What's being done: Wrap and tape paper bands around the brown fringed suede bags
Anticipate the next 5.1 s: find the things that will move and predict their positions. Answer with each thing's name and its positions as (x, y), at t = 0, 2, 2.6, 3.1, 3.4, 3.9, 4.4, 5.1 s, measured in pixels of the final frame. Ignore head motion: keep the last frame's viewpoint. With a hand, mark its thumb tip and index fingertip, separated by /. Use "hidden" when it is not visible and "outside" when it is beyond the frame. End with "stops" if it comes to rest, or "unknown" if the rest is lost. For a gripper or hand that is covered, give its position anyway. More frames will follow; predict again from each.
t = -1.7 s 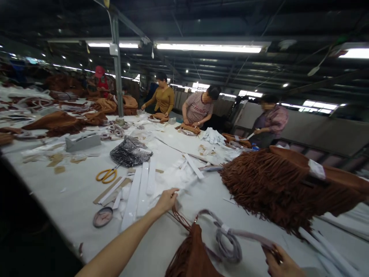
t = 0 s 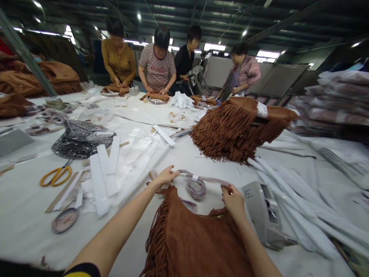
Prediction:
brown fringed suede bag: (199, 242) hidden hidden outside outside hidden hidden (185, 212)
small clear plastic sleeve: hidden (166, 227) (166, 227) (167, 238) (167, 244) (168, 257) outside (153, 208)
left hand: (179, 172)/(174, 167) (168, 195)/(146, 149) outside/(204, 262) (169, 219)/(168, 212) (168, 210)/(169, 210) (168, 264)/(167, 271) outside (149, 206)/(156, 213)

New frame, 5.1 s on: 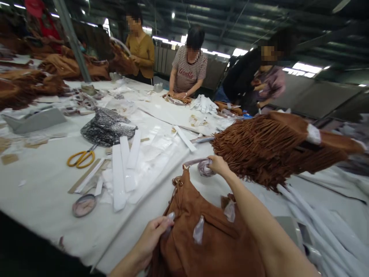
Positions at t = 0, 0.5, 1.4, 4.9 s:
brown fringed suede bag: (210, 239) (196, 224) (201, 232) (192, 198)
small clear plastic sleeve: (170, 219) (158, 208) (146, 216) hidden
left hand: (170, 219)/(174, 226) (159, 200)/(164, 206) (146, 212)/(150, 212) (214, 207)/(209, 199)
right hand: (211, 166)/(207, 161) (201, 162)/(198, 159) (246, 221)/(247, 216) unknown

